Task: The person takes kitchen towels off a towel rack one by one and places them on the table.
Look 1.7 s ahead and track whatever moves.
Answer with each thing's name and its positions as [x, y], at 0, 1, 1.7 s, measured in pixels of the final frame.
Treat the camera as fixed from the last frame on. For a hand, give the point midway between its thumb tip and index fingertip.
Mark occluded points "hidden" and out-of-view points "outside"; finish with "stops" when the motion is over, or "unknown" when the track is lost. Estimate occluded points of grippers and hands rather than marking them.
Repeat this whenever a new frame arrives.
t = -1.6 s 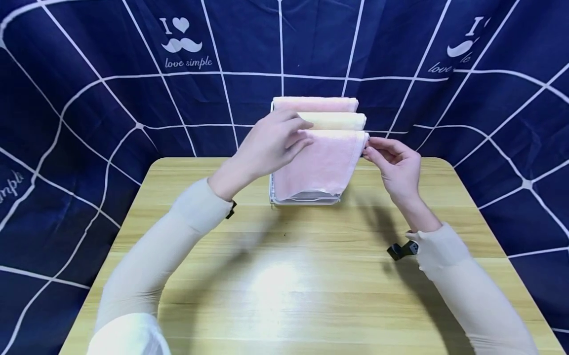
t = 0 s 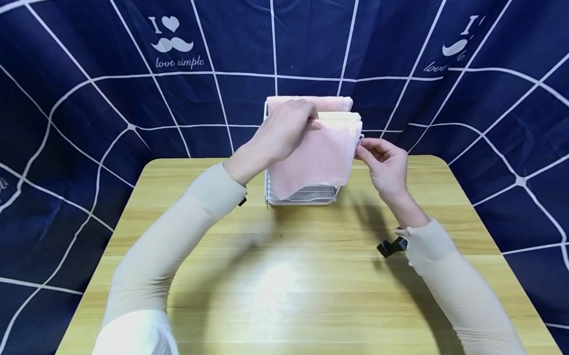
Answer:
pale pink towel with yellowish edge: [314, 155] [303, 142] [279, 115]
left hand: [327, 122] [311, 106] [284, 70]

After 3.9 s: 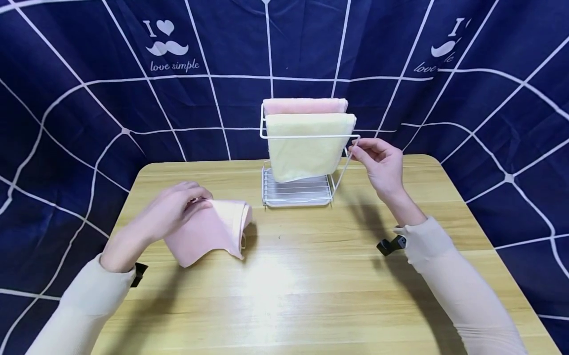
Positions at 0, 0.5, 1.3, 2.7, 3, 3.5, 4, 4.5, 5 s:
pale pink towel with yellowish edge: [208, 229] [217, 212] [230, 197] [237, 187] [231, 189] stops
left hand: [216, 204] [223, 184] [237, 168] [243, 163] [238, 154] [239, 142] [250, 125] [277, 113] [308, 113]

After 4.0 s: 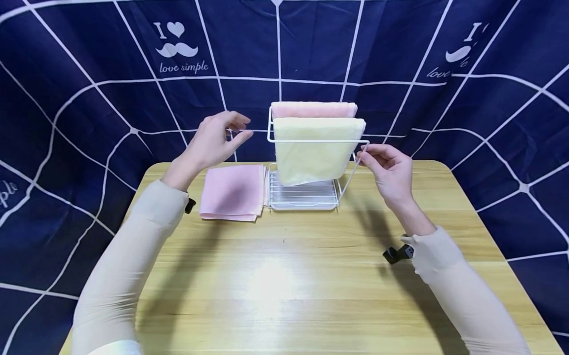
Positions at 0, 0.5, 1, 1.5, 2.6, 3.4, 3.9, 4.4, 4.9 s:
pale yellow towel: [317, 150] [317, 150] [317, 150] [317, 150] [318, 150] [318, 150] [319, 150] [319, 144] [320, 136]
left hand: [258, 127] [285, 116] [317, 116] [328, 119] [333, 123] [332, 123] [333, 122] [332, 114] [331, 105]

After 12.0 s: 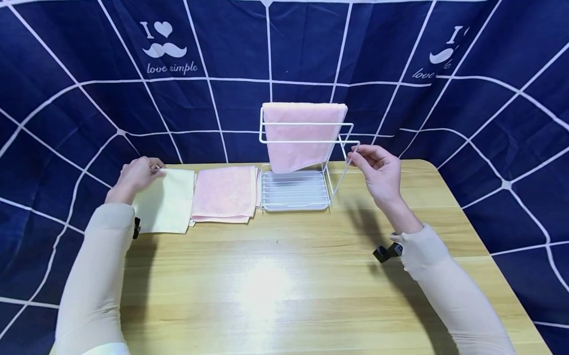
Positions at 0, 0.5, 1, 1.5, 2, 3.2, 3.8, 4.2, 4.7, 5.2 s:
pale yellow towel: [164, 201] [168, 198] [144, 193] stops
left hand: [170, 170] [173, 169] [183, 158] [211, 143] [241, 131] [306, 100] [309, 103] [307, 107] [308, 104] [302, 94]

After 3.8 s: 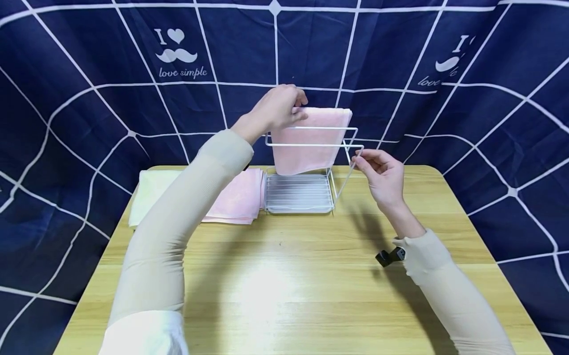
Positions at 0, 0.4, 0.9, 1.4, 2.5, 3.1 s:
pink towel: [308, 140] [307, 140] [307, 141] [305, 130] [293, 117] [278, 109]
left hand: [314, 108] [312, 112] [313, 110] [307, 99] [281, 86] [261, 81]

